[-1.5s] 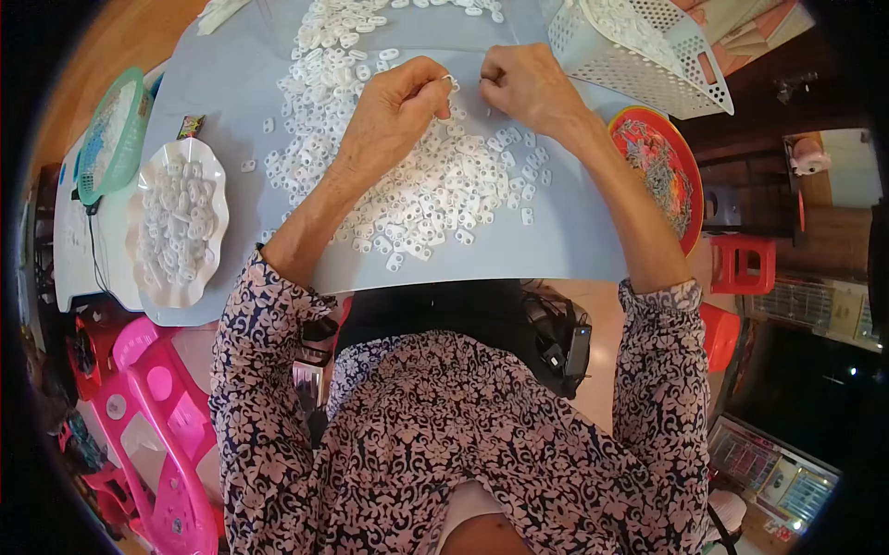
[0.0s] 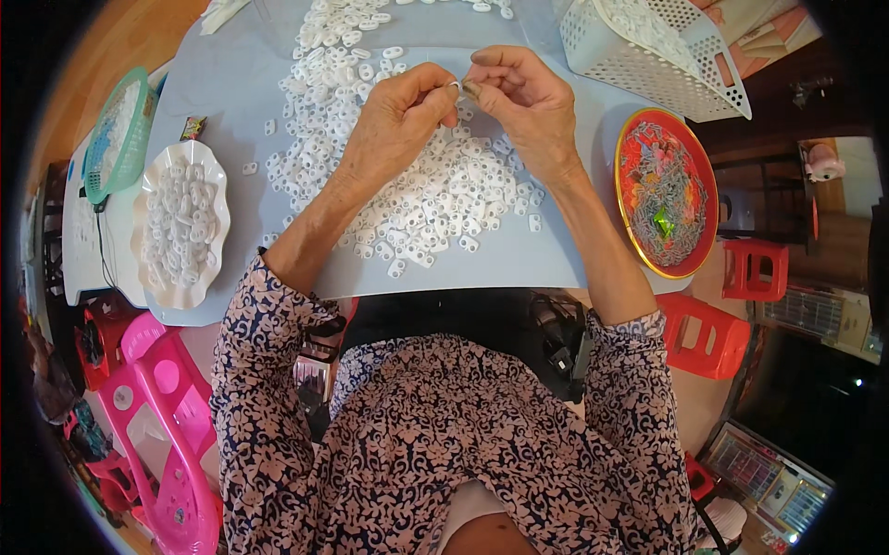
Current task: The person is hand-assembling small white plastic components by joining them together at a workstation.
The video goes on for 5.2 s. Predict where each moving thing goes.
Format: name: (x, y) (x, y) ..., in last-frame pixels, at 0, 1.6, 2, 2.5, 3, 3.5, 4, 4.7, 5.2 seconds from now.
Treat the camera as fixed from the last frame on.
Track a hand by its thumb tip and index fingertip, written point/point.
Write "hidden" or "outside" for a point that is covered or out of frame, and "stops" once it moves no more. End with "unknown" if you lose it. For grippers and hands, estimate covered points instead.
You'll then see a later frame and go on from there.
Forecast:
small white plastic clip: (454, 86) (415, 41) (392, 28) (406, 33) stops
left hand: (450, 94)/(456, 101) (409, 51)/(422, 58) (384, 33)/(401, 42) (399, 37)/(410, 46) (402, 39)/(412, 51) stops
right hand: (475, 89)/(475, 60) (505, 62)/(496, 59) (489, 68)/(483, 65) (454, 77)/(442, 68) (453, 76)/(443, 70) (456, 84)/(454, 77) (476, 77)/(469, 70) (427, 93)/(408, 86) (417, 98)/(406, 86)

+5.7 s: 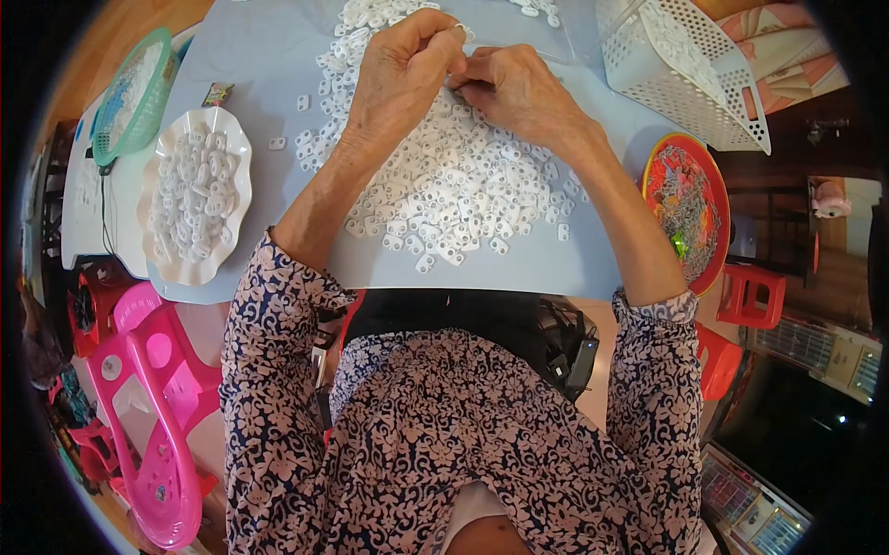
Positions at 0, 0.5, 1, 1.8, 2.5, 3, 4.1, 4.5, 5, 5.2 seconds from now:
small white plastic clip: (463, 31) (460, 28) (458, 25) (452, 20) (480, 59) (487, 67) (507, 94) stops
right hand: (470, 89)/(461, 85) (477, 94)/(481, 86) (474, 93)/(476, 89) (478, 93)/(480, 84) (515, 115)/(514, 90) (518, 108)/(519, 88) (523, 94)/(521, 75) (523, 95)/(517, 96) (533, 85)/(522, 92) (532, 89)/(522, 94)

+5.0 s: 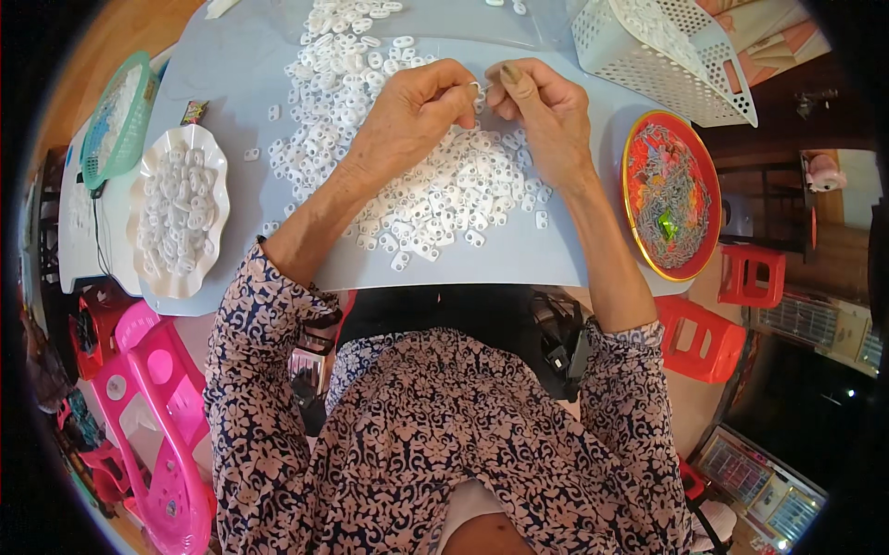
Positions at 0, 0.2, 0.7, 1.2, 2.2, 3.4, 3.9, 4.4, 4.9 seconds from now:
left hand: (469, 90)/(472, 108) (470, 92)/(475, 108) (473, 88)/(481, 101) (471, 84)/(480, 97) (468, 89)/(476, 96) (385, 56)/(382, 58) (367, 66)/(360, 71) (395, 58)/(388, 56) (448, 75)/(458, 74)
right hand: (500, 75)/(490, 83) (499, 79)/(490, 85) (497, 74)/(490, 82) (494, 79)/(485, 83) (493, 79)/(482, 82) (511, 64)/(499, 59) (509, 64)/(497, 62) (510, 66)/(498, 64) (498, 79)/(485, 74)

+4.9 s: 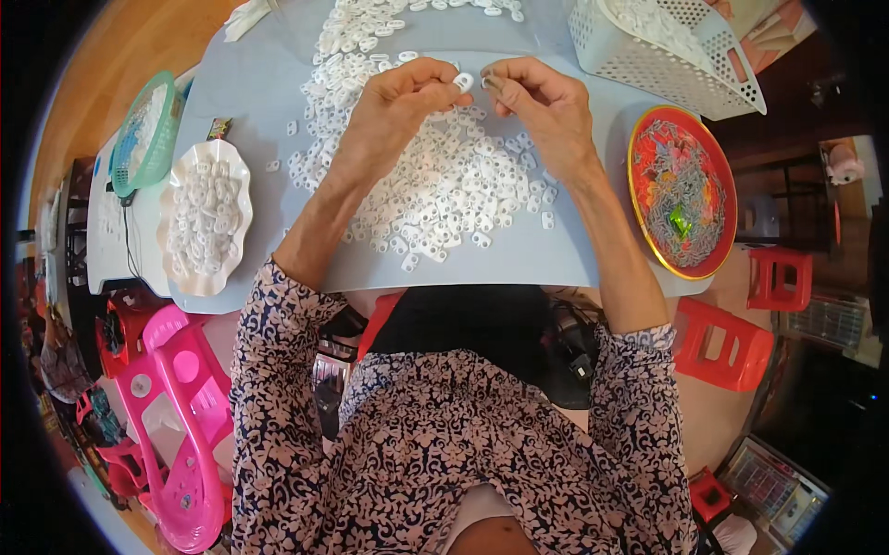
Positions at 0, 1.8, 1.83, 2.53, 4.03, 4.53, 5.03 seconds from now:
small white plastic clip: (463, 82) (467, 88) (467, 88) (470, 109) (470, 92) stops
small white plastic clip: hidden hidden hidden (468, 98) hidden (446, 75) (449, 80)
left hand: (446, 83)/(457, 82) (449, 89)/(452, 111) (449, 90)/(452, 111) (447, 99)/(447, 117) (451, 93)/(447, 110) (430, 81)/(433, 98) (431, 81)/(436, 103)
right hand: (495, 84)/(483, 81) (479, 100)/(471, 74) (479, 100)/(472, 74) (466, 125)/(466, 96) (470, 104)/(466, 83) (470, 110)/(469, 81) (474, 107)/(466, 91)

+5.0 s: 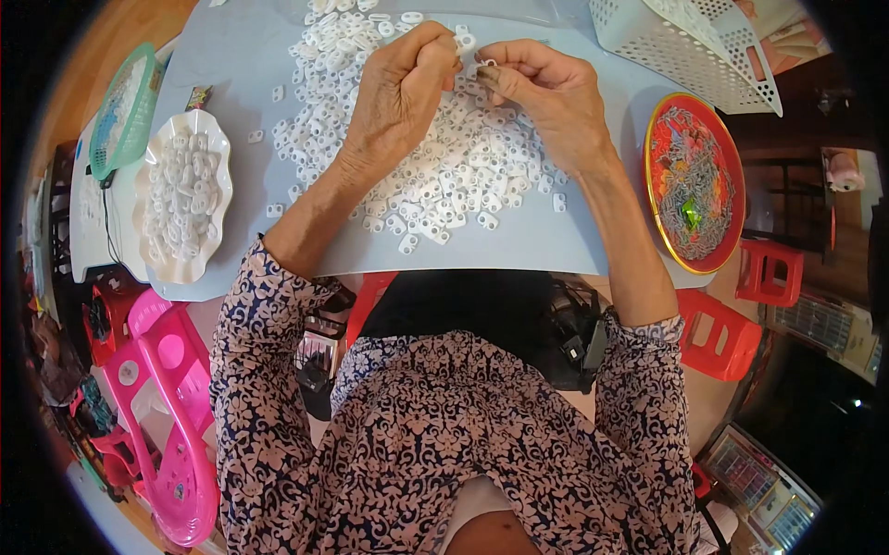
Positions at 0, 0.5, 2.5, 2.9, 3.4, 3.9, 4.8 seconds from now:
small white plastic clip: (485, 65) (479, 69) (477, 70) (479, 77) (483, 84) (484, 80) (486, 69)
small white plastic clip: (463, 43) (464, 41) (473, 56) (478, 65) (482, 72) hidden hidden
left hand: (442, 42)/(444, 67) (442, 41)/(447, 65) (454, 54)/(450, 74) (457, 61)/(449, 84) (461, 68)/(453, 88) (464, 72)/(457, 93) (465, 64)/(460, 86)
right hand: (487, 74)/(478, 57) (485, 76)/(481, 74) (481, 74)/(480, 55) (469, 94)/(476, 60) (466, 102)/(481, 73) (469, 100)/(482, 76) (488, 78)/(481, 66)

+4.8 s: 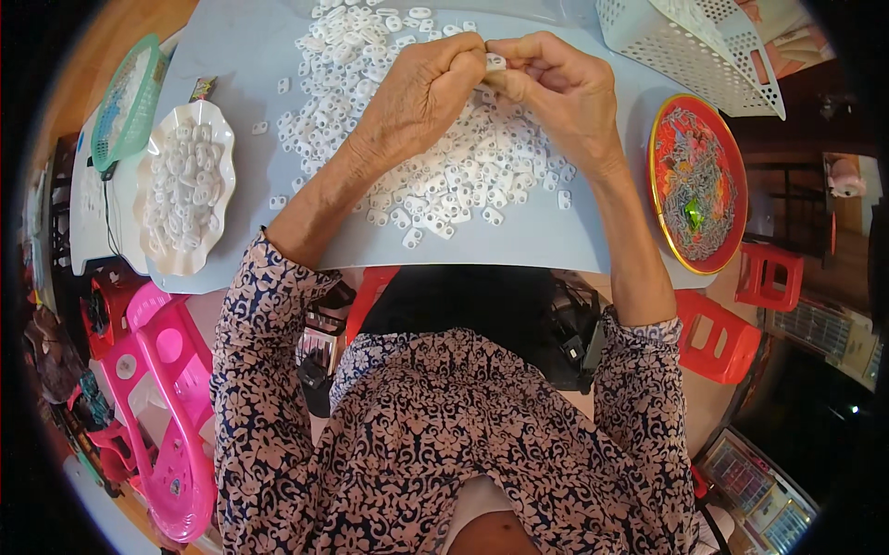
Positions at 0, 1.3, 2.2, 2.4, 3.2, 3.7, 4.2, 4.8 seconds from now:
left hand: (473, 57)/(467, 79) (379, 2)/(407, 21) (419, 10)/(430, 38) (422, 12)/(431, 39) (422, 12)/(433, 32) (448, 36)/(452, 42) (448, 44)/(457, 49) (441, 44)/(450, 51)
right hand: (496, 71)/(489, 59) (528, 24)/(525, 15) (470, 64)/(471, 54) (469, 65)/(470, 55) (451, 67)/(448, 54) (477, 33)/(470, 38) (470, 38)/(470, 40) (541, 54)/(543, 47)

